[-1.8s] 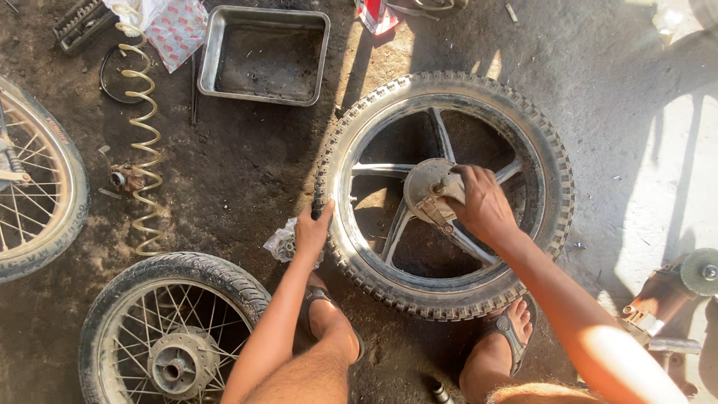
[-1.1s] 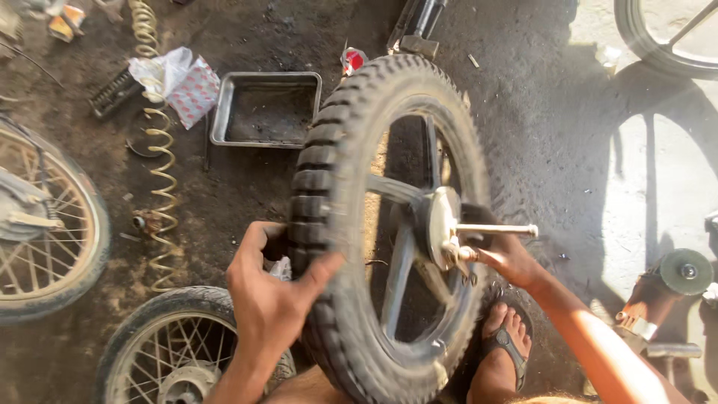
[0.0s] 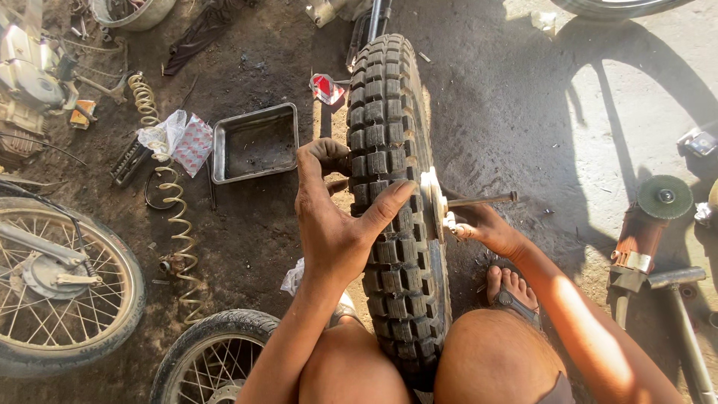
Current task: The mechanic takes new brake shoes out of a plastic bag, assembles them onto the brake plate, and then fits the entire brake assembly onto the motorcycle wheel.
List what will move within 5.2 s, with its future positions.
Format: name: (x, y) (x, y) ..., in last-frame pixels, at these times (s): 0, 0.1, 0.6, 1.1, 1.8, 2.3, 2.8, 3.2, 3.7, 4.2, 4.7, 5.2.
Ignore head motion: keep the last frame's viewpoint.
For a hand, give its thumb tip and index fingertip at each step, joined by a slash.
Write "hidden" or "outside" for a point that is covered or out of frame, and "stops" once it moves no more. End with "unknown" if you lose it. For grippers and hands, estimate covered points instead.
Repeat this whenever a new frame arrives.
left hand: (407, 187)/(348, 159) (408, 186)/(351, 159) (402, 184)/(346, 160) (401, 186)/(345, 162) (396, 185)/(343, 161) stops
right hand: (458, 229)/(437, 207) (453, 226)/(430, 206) (452, 195)/(428, 218) (450, 226)/(432, 203) (437, 222)/(433, 188) (438, 208)/(440, 204) (439, 220)/(434, 193) (438, 221)/(428, 195) (439, 230)/(436, 187) (435, 208)/(444, 205) (444, 223)/(446, 182) (445, 238)/(443, 212)

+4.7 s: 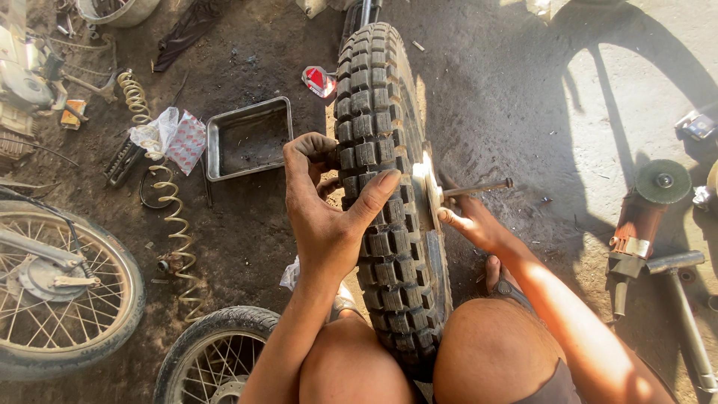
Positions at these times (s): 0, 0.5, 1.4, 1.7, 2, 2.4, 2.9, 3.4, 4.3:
five-spoke motorcycle wheel with knobby tire: (390, 202) (387, 204) (391, 199) (393, 199) (390, 201) (392, 203) (388, 199) (390, 196) (408, 192)
long steel axle bolt: (478, 187) (473, 190) (482, 184) (483, 185) (482, 186) (485, 188) (480, 187) (486, 183) (508, 180)
right hand: (442, 213)/(443, 172) (443, 229)/(441, 202) (455, 236)/(441, 212) (450, 238)/(443, 222) (451, 234)/(443, 211) (450, 220)/(449, 209) (452, 215)/(452, 202) stops

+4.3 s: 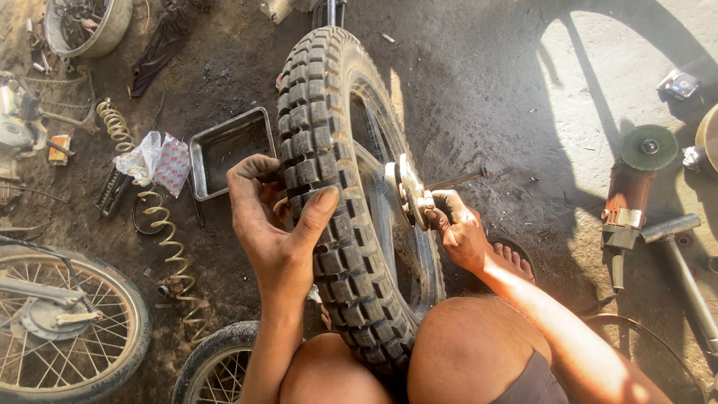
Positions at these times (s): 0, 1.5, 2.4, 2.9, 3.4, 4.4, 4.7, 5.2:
five-spoke motorcycle wheel with knobby tire: (357, 204) (383, 196) (383, 198) stops
long steel axle bolt: (455, 181) (485, 172) (482, 174) (482, 175) (482, 176) (479, 174) stops
left hand: (330, 194)/(279, 173) (315, 193)/(265, 167) (329, 188)/(278, 167) stops

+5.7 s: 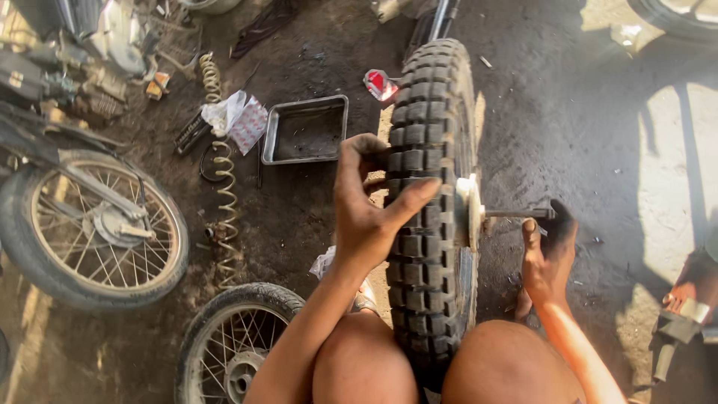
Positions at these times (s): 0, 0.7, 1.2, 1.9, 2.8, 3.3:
five-spoke motorcycle wheel with knobby tire: (432, 213) (399, 214) (405, 214) (405, 217) (419, 213) (430, 200)
round metal brake plate assembly: (471, 212) (479, 215) (475, 214) (474, 214) (482, 213) (486, 212)
long steel axle bolt: (518, 213) (463, 217) (472, 216) (475, 217) (520, 218) (524, 218)
left hand: (437, 189)/(386, 151) (410, 185)/(370, 156) (414, 187)/(376, 158) (415, 186)/(375, 158) (424, 183)/(384, 155) (424, 179)/(386, 144)
right hand: (532, 219)/(560, 203) (476, 243)/(479, 216) (491, 236)/(494, 193) (499, 228)/(497, 196) (504, 219)/(522, 219) (509, 219)/(527, 217)

